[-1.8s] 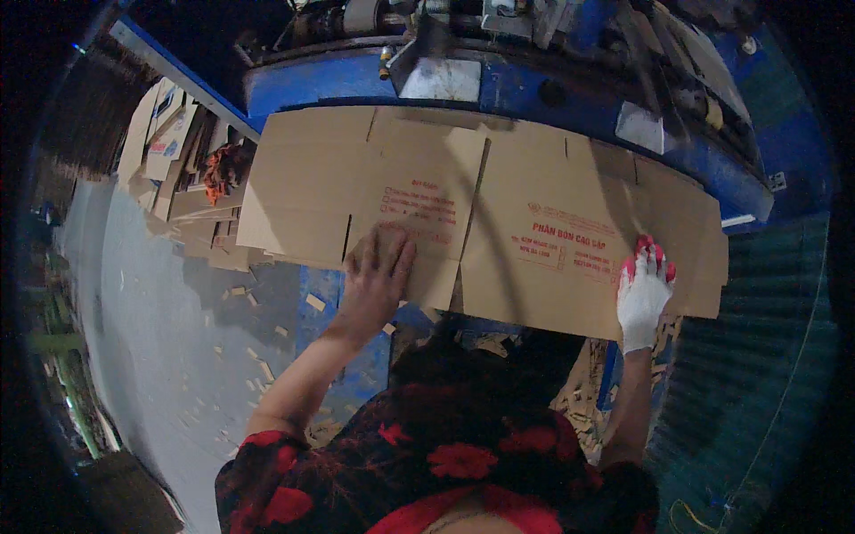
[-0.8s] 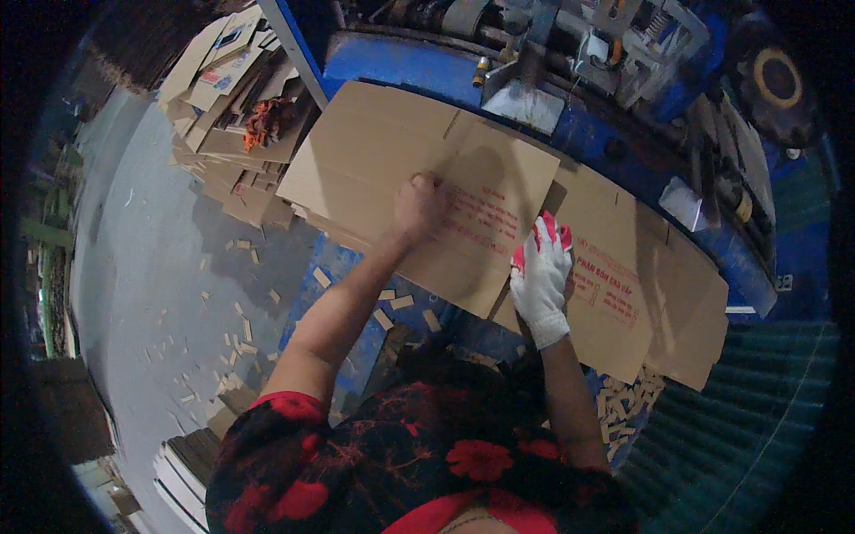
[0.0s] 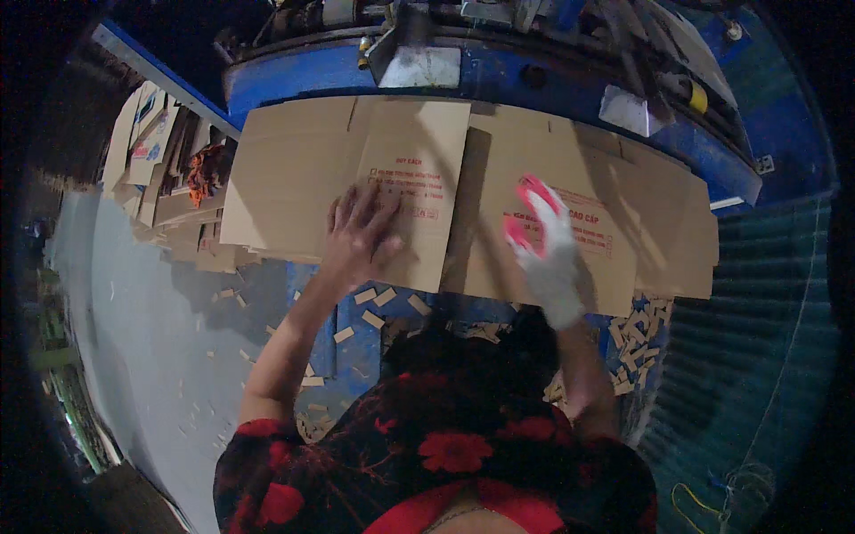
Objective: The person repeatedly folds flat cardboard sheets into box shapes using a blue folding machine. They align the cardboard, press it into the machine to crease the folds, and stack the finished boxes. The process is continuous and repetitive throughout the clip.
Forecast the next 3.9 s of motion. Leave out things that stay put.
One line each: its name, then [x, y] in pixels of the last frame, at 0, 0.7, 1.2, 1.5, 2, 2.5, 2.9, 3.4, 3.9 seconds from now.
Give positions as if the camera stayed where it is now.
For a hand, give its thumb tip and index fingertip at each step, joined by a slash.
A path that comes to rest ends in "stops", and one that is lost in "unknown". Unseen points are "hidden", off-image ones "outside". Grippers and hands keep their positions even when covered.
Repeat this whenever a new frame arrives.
brown cardboard box blank with red print: [488, 203] [555, 110] [532, 35] outside hidden hidden hidden hidden hidden
brown cardboard box blank with red print: [287, 180] [287, 180] [287, 180] [287, 180] [287, 180] [287, 180] [287, 180] [287, 180] [508, 194]
left hand: [396, 235]/[385, 189] [400, 166]/[427, 138] [427, 55]/[440, 32] [435, 51]/[437, 26] unknown
right hand: [500, 239]/[525, 192] [617, 212]/[607, 185] [604, 103]/[592, 77] [609, 143]/[611, 114] [591, 235]/[610, 216] [589, 230]/[610, 209] [592, 223]/[616, 203] [593, 217]/[619, 200] [609, 280]/[647, 264]

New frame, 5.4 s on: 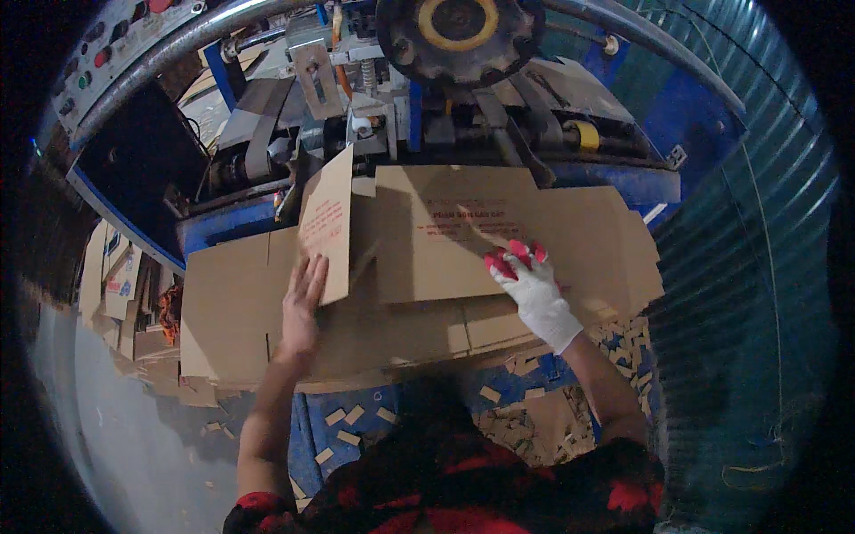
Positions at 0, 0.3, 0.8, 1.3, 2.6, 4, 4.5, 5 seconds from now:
brown cardboard box blank with red print: [421, 236] [414, 209] hidden hidden hidden hidden hidden hidden
brown cardboard box blank with red print: [421, 331] [421, 331] [421, 331] [435, 306] [414, 158] hidden hidden hidden
brown cardboard box blank with red print: hidden hidden hidden [541, 203] [541, 203] [418, 293] [412, 196] [383, 124]
left hand: [322, 300]/[320, 260] [325, 254]/[325, 221] [301, 247]/[295, 225] [224, 368]/[207, 367] [324, 192]/[327, 159] [315, 363]/[310, 328] [327, 253]/[336, 221] [326, 229]/[319, 205]
right hand: [512, 289]/[487, 266] [508, 247]/[480, 227] [532, 195]/[543, 171] [619, 341]/[640, 335] [492, 174]/[468, 155] [524, 350]/[494, 324] [502, 230]/[471, 213] [502, 177]/[503, 147]

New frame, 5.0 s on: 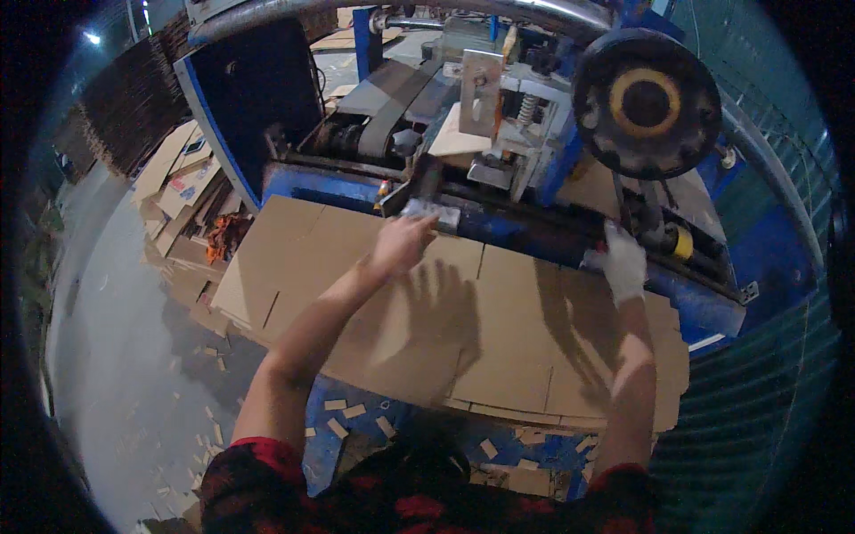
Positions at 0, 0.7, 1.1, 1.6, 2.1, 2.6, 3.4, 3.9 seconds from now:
brown cardboard box blank with red print: [454, 320] [418, 346] [446, 381] [406, 362] [499, 330] [525, 291] hidden hidden
brown cardboard box blank with red print: hidden hidden hidden [461, 382] [461, 382] [461, 382] [461, 382] [472, 354]
left hand: [420, 236]/[423, 211] [281, 330]/[255, 301] [295, 331]/[271, 301] [246, 327]/[238, 320] [357, 341]/[370, 309] [385, 313]/[409, 280] [410, 233]/[415, 212] [247, 310]/[219, 293]
right hand: [600, 257]/[611, 229] [627, 463]/[656, 459] [610, 464]/[639, 444] [517, 442]/[502, 414] [575, 374]/[560, 353] [586, 368]/[573, 344] [604, 281]/[615, 250] [618, 444]/[652, 439]

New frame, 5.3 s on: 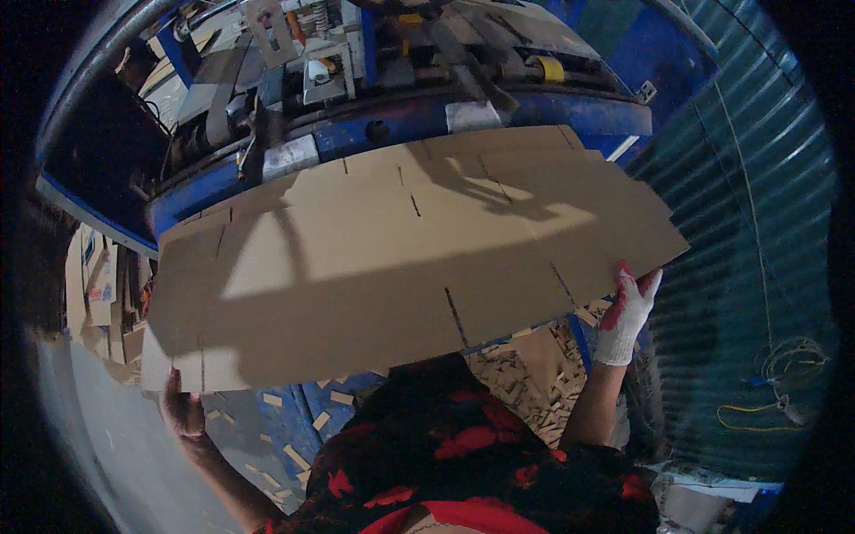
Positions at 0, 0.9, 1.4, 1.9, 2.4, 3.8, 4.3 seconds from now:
brown cardboard box blank with red print: [407, 274] [382, 137] hidden hidden hidden hidden hidden
brown cardboard box blank with red print: [494, 140] [494, 140] [494, 140] [424, 262] [402, 243] [389, 74] hidden
left hand: [179, 382]/[172, 364] [288, 184]/[291, 151] [256, 237]/[249, 214] [204, 358]/[187, 357] [274, 332]/[263, 296] [267, 145]/[260, 119] [353, 217]/[352, 185]
right hand: [618, 272]/[650, 254] [463, 164]/[434, 151] [503, 149]/[513, 116] [620, 283]/[635, 278] [485, 327]/[461, 291] [430, 104]/[425, 93] [559, 128]/[585, 117]

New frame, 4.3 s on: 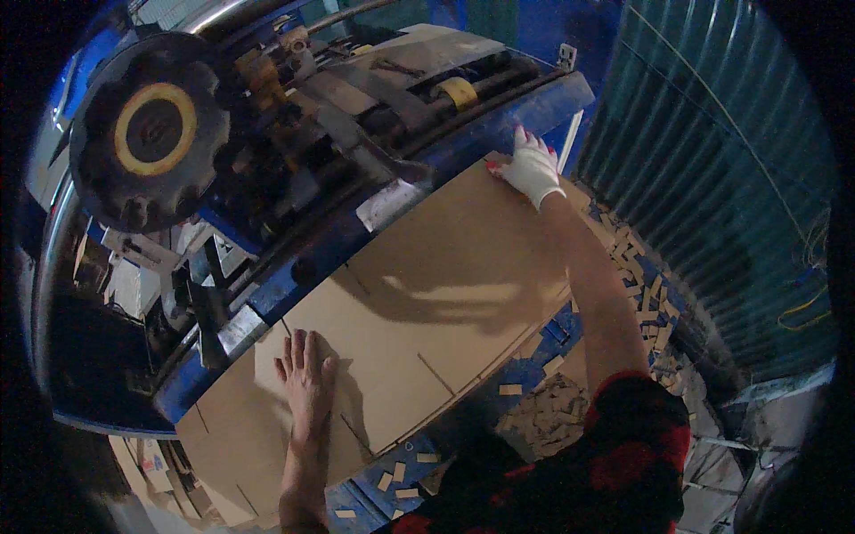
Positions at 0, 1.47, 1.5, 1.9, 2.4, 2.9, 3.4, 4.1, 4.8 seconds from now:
brown cardboard box blank with red print: [394, 327] [394, 327] [394, 327] [396, 361] [382, 389] [412, 400] [381, 392] [312, 264] hidden
brown cardboard box blank with red print: hidden hidden hidden hidden [286, 348] [286, 348] [286, 348] [286, 348] [341, 402]
left hand: [326, 363]/[310, 334] [317, 356]/[299, 331] [320, 357]/[301, 331] [357, 379]/[332, 352] [358, 395]/[335, 373] outside [321, 507]/[295, 492] [255, 363]/[234, 337] [274, 495]/[247, 499]
right hand: [493, 163]/[515, 133] [626, 317]/[643, 309] [625, 312]/[644, 302] [595, 271]/[606, 253] [567, 327]/[553, 307] [627, 287]/[623, 255] [518, 421]/[485, 398] [408, 262]/[380, 256] [507, 335]/[494, 306]

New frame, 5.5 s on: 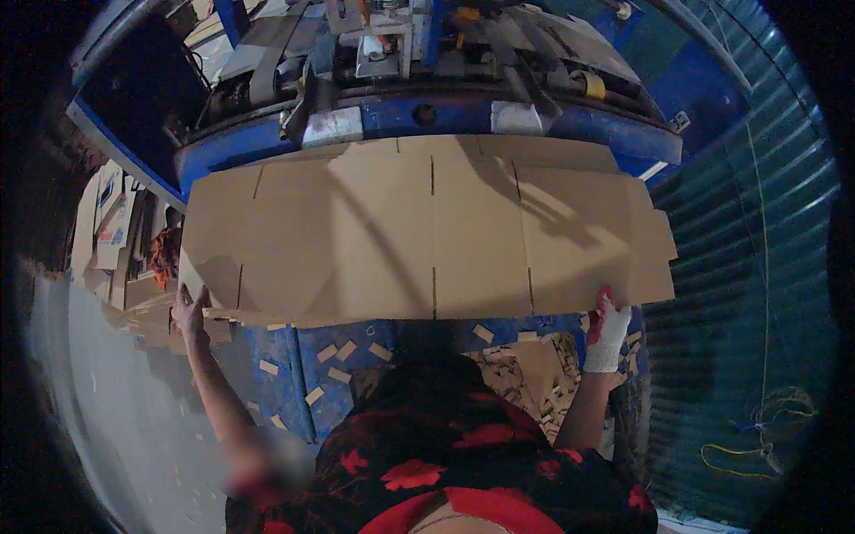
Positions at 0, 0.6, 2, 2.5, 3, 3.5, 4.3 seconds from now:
brown cardboard box blank with red print: [427, 238] [429, 227] [433, 60] hidden hidden hidden hidden
brown cardboard box blank with red print: [441, 144] [441, 144] [441, 144] [423, 267] [436, 262] [430, 235] [423, 83]
left hand: [202, 288]/[182, 285] [180, 293]/[160, 284] [329, 120]/[335, 92] [237, 311]/[202, 304] [223, 305]/[180, 300] [308, 291]/[297, 252] [332, 111]/[331, 84]
right hand: [604, 291]/[619, 283] [608, 263]/[615, 252] [507, 106]/[501, 84] [579, 293]/[601, 264] [653, 314]/[683, 312] [507, 303]/[488, 279] [474, 102]/[464, 82]

